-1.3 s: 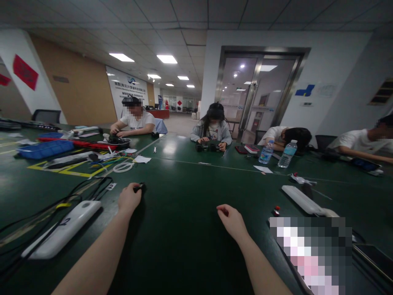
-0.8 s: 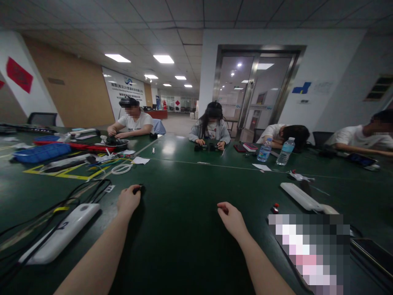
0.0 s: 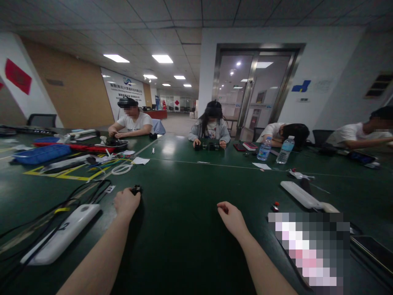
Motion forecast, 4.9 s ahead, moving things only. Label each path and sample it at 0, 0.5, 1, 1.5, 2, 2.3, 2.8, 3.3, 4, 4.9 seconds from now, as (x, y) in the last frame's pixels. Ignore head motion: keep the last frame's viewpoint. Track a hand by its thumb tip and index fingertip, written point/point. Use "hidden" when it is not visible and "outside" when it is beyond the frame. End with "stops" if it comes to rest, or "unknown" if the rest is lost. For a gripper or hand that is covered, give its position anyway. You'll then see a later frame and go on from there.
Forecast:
small black mouse-like device: (136, 191) (162, 193) (196, 217) (197, 217) (197, 217) (197, 218) (197, 217) (196, 217) (197, 214) (196, 211)
small dark plastic piece: hidden hidden (208, 220) (231, 193) (236, 198) (235, 199) (222, 195) (205, 218) hidden hidden
left hand: (138, 191)/(131, 190) (162, 197)/(161, 190) (195, 225)/(201, 213) (196, 224)/(202, 212) (195, 224)/(201, 210) (196, 224)/(202, 210) (195, 225)/(202, 210) (195, 224)/(199, 212) (193, 222)/(202, 217) (191, 219)/(200, 214)
right hand: (220, 210)/(217, 206) (220, 210)/(216, 207) (202, 228)/(200, 219) (231, 194)/(230, 193) (236, 196)/(237, 197) (236, 196)/(237, 197) (221, 199)/(221, 194) (202, 223)/(198, 219) (204, 222)/(201, 217) (203, 218)/(198, 217)

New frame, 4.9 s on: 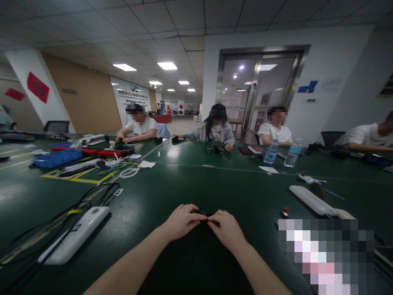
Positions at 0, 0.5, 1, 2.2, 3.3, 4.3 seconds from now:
small black mouse-like device: (202, 216) (196, 213) (149, 194) stops
left hand: (197, 224)/(207, 219) (194, 218)/(199, 208) (148, 196)/(149, 191) (142, 195)/(145, 192) (148, 195)/(149, 193) (144, 198)/(145, 195)
right hand: (210, 223)/(204, 221) (220, 216)/(216, 209) (224, 215)/(220, 210) stops

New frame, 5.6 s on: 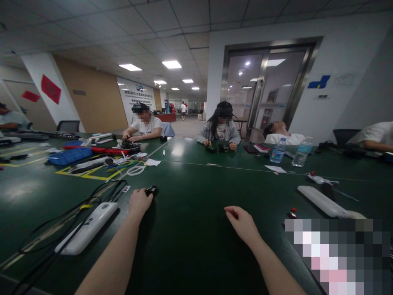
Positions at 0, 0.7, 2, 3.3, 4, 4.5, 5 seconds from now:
small black mouse-like device: (151, 192) (151, 192) (150, 192) (188, 203) (208, 222) stops
small dark plastic piece: hidden hidden hidden hidden (219, 224) (252, 200) (248, 200)
left hand: (151, 194)/(146, 190) (150, 194)/(145, 191) (149, 193)/(144, 191) (188, 207)/(187, 201) (210, 231)/(214, 220) (210, 230)/(214, 215) (210, 229)/(213, 216)

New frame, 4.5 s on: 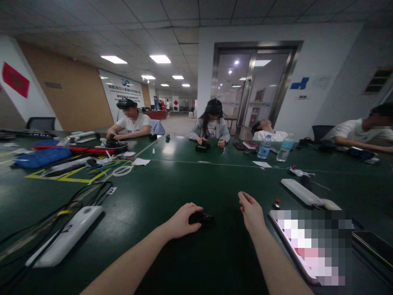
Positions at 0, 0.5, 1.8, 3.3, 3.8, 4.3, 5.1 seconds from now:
small black mouse-like device: (200, 218) (201, 218) (201, 218) (198, 217) (153, 190) (135, 191) (133, 192)
small dark plastic piece: (240, 194) (236, 195) (237, 197) (206, 216) hidden hidden hidden
left hand: (201, 226)/(204, 211) (200, 225)/(204, 212) (200, 225)/(206, 212) (196, 224)/(205, 220) (153, 193)/(156, 188) (133, 192)/(133, 189) (133, 192)/(129, 190)
right hand: (238, 193)/(241, 193) (236, 193)/(239, 192) (236, 194)/(237, 193) (207, 221)/(206, 218) (216, 213)/(215, 211) (227, 205)/(225, 203) (225, 206)/(223, 205)

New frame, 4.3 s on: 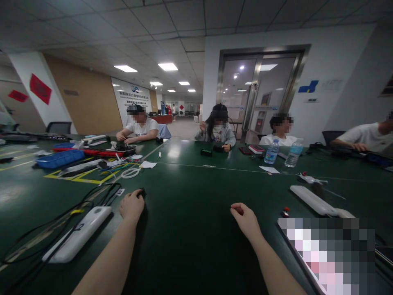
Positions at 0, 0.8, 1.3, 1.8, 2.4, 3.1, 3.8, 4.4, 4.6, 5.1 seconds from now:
small black mouse-like device: (142, 193) (140, 194) (141, 194) (143, 193) (142, 194) (143, 194) (146, 194) (142, 194) (149, 193) (205, 220)
left hand: (140, 194)/(140, 191) (140, 194)/(136, 192) (141, 195)/(137, 192) (142, 195)/(138, 192) (142, 195)/(134, 191) (142, 196)/(136, 192) (145, 196)/(141, 192) (143, 195)/(135, 194) (152, 195)/(145, 193) (204, 225)/(209, 213)
right hand: (233, 210)/(230, 208) (230, 212)/(228, 210) (230, 212)/(228, 209) (230, 212)/(228, 211) (230, 213)/(228, 210) (230, 212)/(228, 210) (230, 212)/(227, 210) (230, 213)/(227, 211) (230, 213)/(227, 211) (214, 227)/(210, 217)

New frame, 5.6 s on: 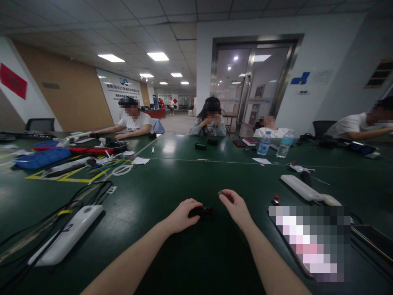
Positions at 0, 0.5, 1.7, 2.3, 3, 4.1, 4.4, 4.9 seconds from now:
small black mouse-like device: (200, 211) (200, 212) (199, 211) (198, 213) (199, 210) (135, 190) stops
small dark plastic piece: (220, 193) (236, 192) (206, 212) (205, 214) (205, 211) hidden hidden hidden
left hand: (198, 218)/(204, 207) (198, 218)/(204, 207) (198, 219)/(202, 208) (198, 219)/(203, 213) (197, 220)/(207, 217) (133, 192)/(134, 187) stops
right hand: (220, 196)/(219, 193) (236, 191)/(237, 192) (205, 218)/(199, 212) (205, 219)/(199, 214) (208, 216)/(202, 214) (225, 203)/(223, 201) stops

